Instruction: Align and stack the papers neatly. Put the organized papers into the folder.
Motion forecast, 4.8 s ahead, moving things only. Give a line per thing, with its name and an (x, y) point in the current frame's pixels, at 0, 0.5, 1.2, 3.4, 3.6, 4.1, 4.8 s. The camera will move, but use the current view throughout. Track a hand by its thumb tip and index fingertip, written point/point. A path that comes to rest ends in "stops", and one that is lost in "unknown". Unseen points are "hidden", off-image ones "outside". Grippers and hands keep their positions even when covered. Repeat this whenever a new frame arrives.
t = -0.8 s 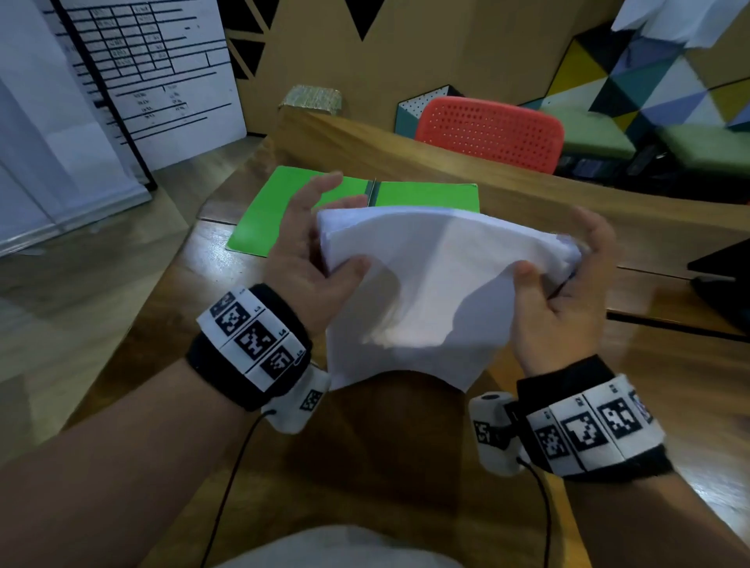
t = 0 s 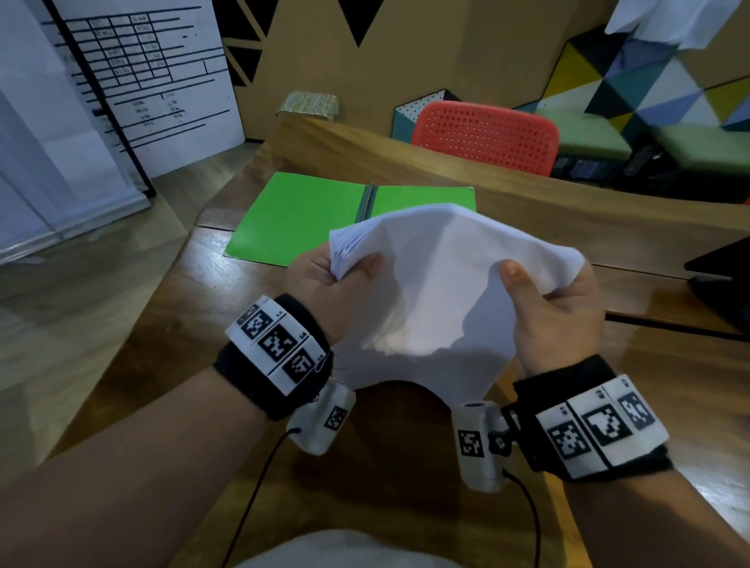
stack of white papers: (436, 299) (437, 301) (436, 297) (428, 230) (430, 247) (403, 368) (408, 401)
green folder: (340, 211) (340, 211) (340, 211) (324, 197) (325, 197) (316, 343) (337, 407)
left hand: (375, 257)/(377, 262) (380, 270)/(379, 268) (387, 293)/(374, 290) (276, 184)/(264, 154) (287, 166)/(288, 141) (316, 286)/(334, 238) (346, 329)/(365, 264)
right hand: (502, 263)/(525, 260) (493, 284)/(514, 260) (474, 288)/(498, 264) (451, 237)/(457, 228) (460, 255)/(465, 246) (445, 387)/(449, 375) (455, 417)/(463, 398)

